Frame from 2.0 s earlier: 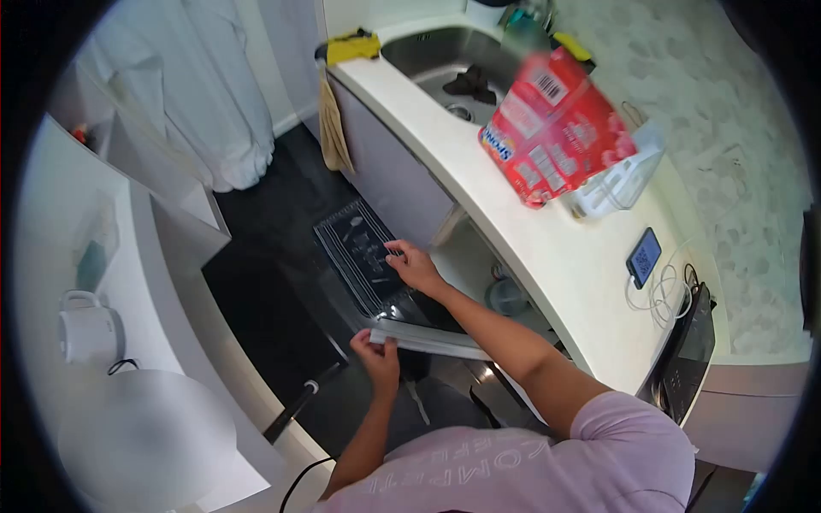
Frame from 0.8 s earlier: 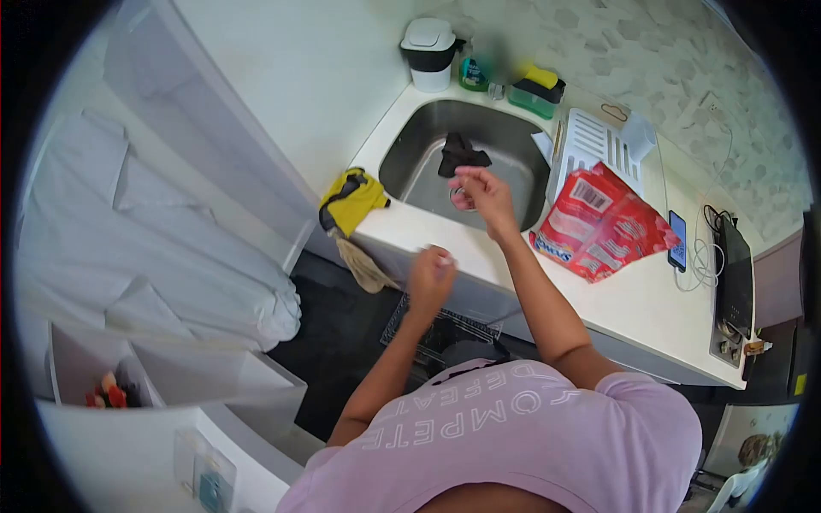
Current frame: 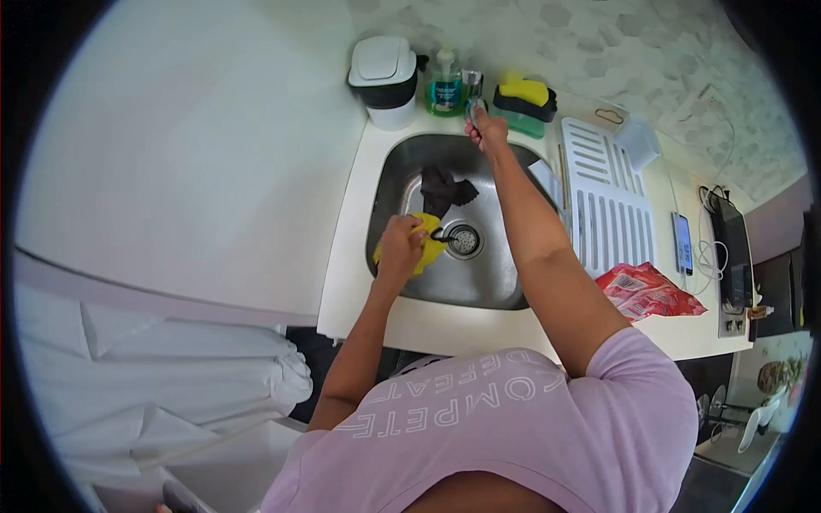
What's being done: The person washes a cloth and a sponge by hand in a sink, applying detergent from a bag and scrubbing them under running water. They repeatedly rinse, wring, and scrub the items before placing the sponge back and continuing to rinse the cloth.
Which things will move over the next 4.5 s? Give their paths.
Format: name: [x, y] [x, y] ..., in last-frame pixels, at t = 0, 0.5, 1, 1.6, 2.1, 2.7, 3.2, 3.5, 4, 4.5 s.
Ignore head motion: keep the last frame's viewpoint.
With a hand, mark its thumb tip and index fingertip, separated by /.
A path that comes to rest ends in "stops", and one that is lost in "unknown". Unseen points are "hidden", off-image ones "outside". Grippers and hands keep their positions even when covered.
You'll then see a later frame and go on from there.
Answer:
yellow cloth with dark backing: [421, 241] [453, 280] [453, 280] [453, 280] [453, 280] [453, 280] [453, 280] [459, 244] [475, 206] [485, 198]
dark brown cloth: [444, 191] [444, 191] [444, 191] [457, 211] [460, 210] [473, 230] [440, 224] [430, 215] stops
red detergent bag: [644, 292] [644, 292] [644, 292] [644, 292] [644, 292] [644, 292] [644, 292] [644, 292] [644, 292] [626, 292]
left hand: [420, 233]/[416, 223] [471, 221]/[473, 218] [453, 182]/[453, 181] [453, 174]/[454, 178] [454, 199]/[459, 203] [473, 191]/[468, 200] [428, 174]/[426, 171] [441, 203]/[441, 183] [475, 194]/[467, 190] [487, 178]/[481, 175]
right hand: [474, 106]/[469, 120] [476, 103]/[471, 118] [460, 160]/[454, 164] [473, 192]/[476, 189] [460, 186]/[459, 192] [489, 200]/[482, 216] [463, 270]/[467, 252] [464, 233]/[466, 222] [563, 289]/[563, 278] [613, 318]/[621, 309]

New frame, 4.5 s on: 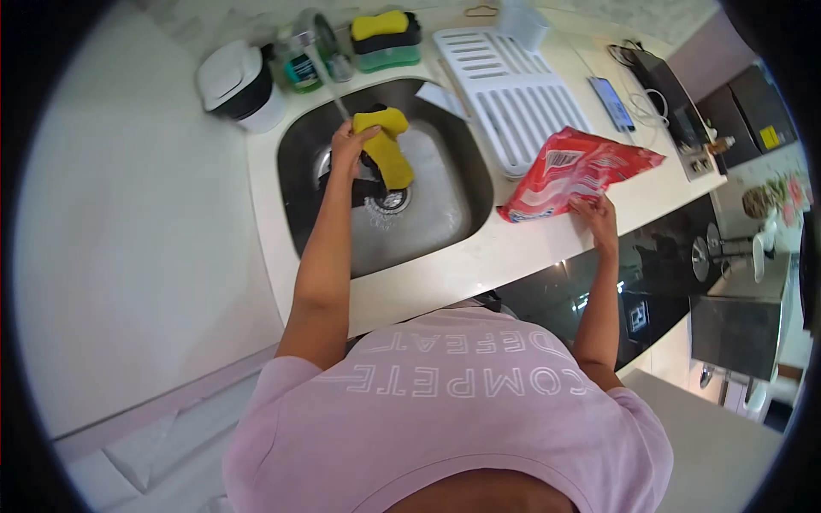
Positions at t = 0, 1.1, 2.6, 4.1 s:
yellow cloth with dark backing: [384, 145] [345, 189] [414, 172] [422, 204]
red detergent bag: [573, 172] [426, 130] [434, 104] [438, 116]
left hand: [376, 125]/[371, 125] [407, 176]/[419, 162] [414, 176]/[413, 163] [418, 219]/[419, 213]
right hand: [571, 203]/[575, 191] [464, 183]/[483, 148] [489, 109]/[510, 65] [485, 111]/[502, 85]

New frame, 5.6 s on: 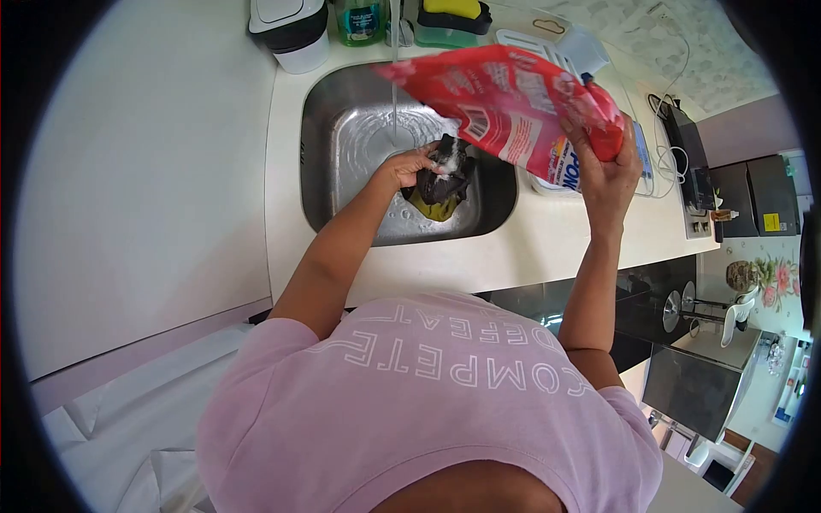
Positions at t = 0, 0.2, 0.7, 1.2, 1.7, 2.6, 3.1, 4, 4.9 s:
dark brown cloth: [445, 169] [441, 166] [451, 158] [457, 178] [455, 177] [455, 177] [455, 177] [398, 134] [412, 129]
red detergent bag: [516, 105] [530, 110] [604, 131] [642, 226] [618, 191] [613, 211] stops
left hand: [444, 171]/[454, 147] [438, 152]/[449, 155] [442, 145]/[452, 145] [458, 172]/[450, 164] [439, 174]/[433, 169] [437, 172]/[437, 172] [433, 174]/[433, 174] [381, 97]/[387, 99] [401, 121]/[408, 119]
right hand: [569, 125]/[593, 108] [581, 133]/[602, 119] [625, 184]/[621, 171] [620, 236]/[603, 214] [608, 226]/[603, 218] [635, 221]/[634, 214] [573, 255]/[574, 251] [383, 93]/[382, 90] [407, 126]/[403, 120]

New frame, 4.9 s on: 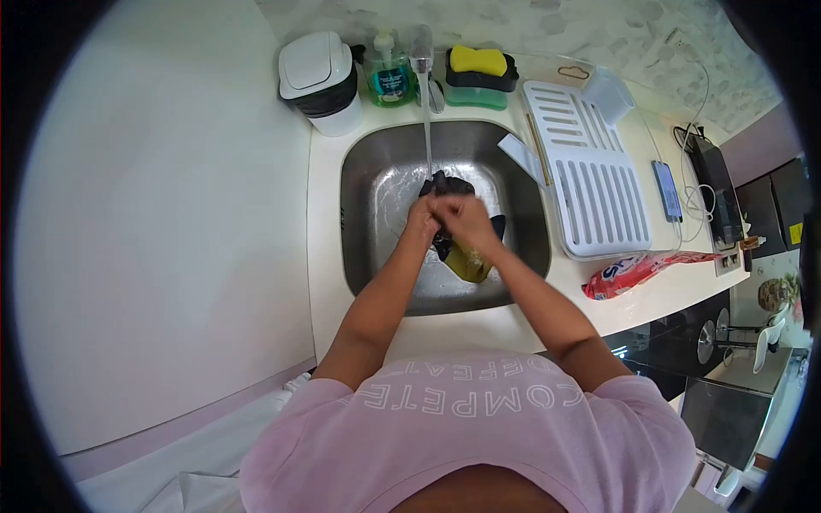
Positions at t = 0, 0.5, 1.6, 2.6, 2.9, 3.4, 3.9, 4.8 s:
dark brown cloth: [448, 190] [451, 203] [429, 203] [442, 229] [440, 224] [426, 205] [432, 195] [416, 218]
left hand: [437, 187]/[444, 185] [441, 175]/[447, 179] [424, 199]/[431, 202] [430, 205]/[434, 208] [425, 193]/[434, 197] [394, 176]/[402, 180] [432, 206]/[440, 207] [435, 209]/[436, 205]
right hand: [443, 198]/[439, 191] [428, 109]/[427, 123] [419, 194]/[424, 197] [431, 185]/[436, 192] [449, 187]/[457, 191] [448, 201]/[442, 183] [415, 187]/[423, 194] [406, 199]/[413, 198]

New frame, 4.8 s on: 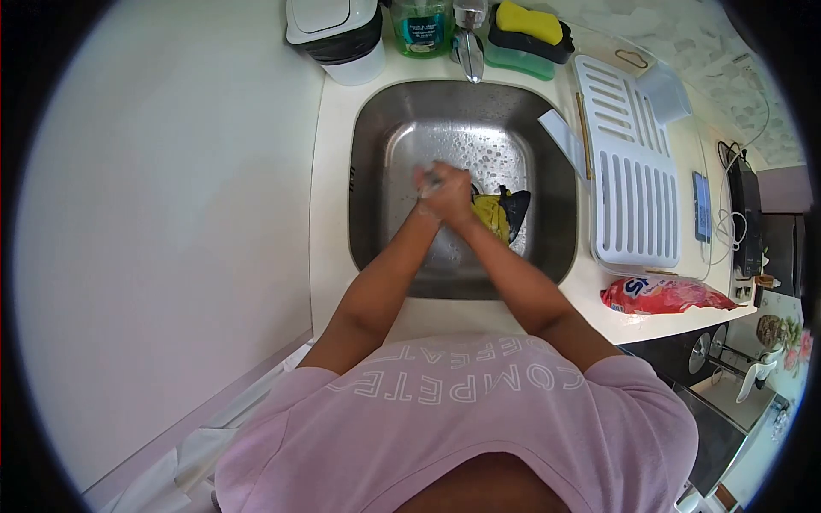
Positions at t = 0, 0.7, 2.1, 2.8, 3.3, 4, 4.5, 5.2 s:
dark brown cloth: [434, 181] [435, 169] [464, 196] [473, 187] [461, 198] [465, 185] [456, 196] [451, 175]
left hand: [456, 177]/[459, 172] [464, 175]/[467, 171] [453, 168]/[459, 171] [454, 174]/[462, 168] [448, 167]/[453, 169] [435, 137]/[442, 156] [439, 163]/[445, 170] [410, 144]/[424, 144]
right hand: [427, 168]/[435, 166] [445, 144]/[434, 173] [460, 145]/[464, 158] [503, 162]/[490, 142] [458, 155]/[463, 165] [489, 179]/[479, 154] [455, 157]/[456, 167] [493, 152]/[485, 150]

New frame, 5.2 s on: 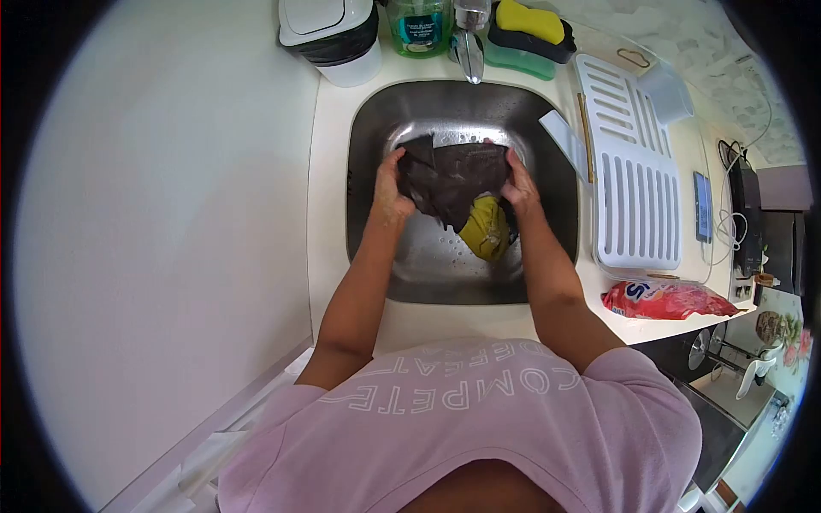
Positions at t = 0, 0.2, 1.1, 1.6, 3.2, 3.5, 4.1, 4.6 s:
dark brown cloth: [450, 178] [464, 181] [453, 184] [456, 203] [458, 198] [456, 215] [449, 193] [452, 178]
left hand: [408, 147]/[423, 147] [432, 164]/[442, 166] [450, 170]/[453, 169] [446, 166]/[446, 168] [443, 170]/[454, 170] [440, 166]/[448, 170] [450, 180]/[454, 178] [447, 172]/[453, 172]
right hand: [493, 154]/[484, 151] [416, 164]/[422, 174] [463, 200]/[465, 162] [444, 153]/[448, 162] [445, 152]/[449, 162] [450, 158]/[449, 161] [441, 162]/[444, 164] [446, 172]/[444, 171]

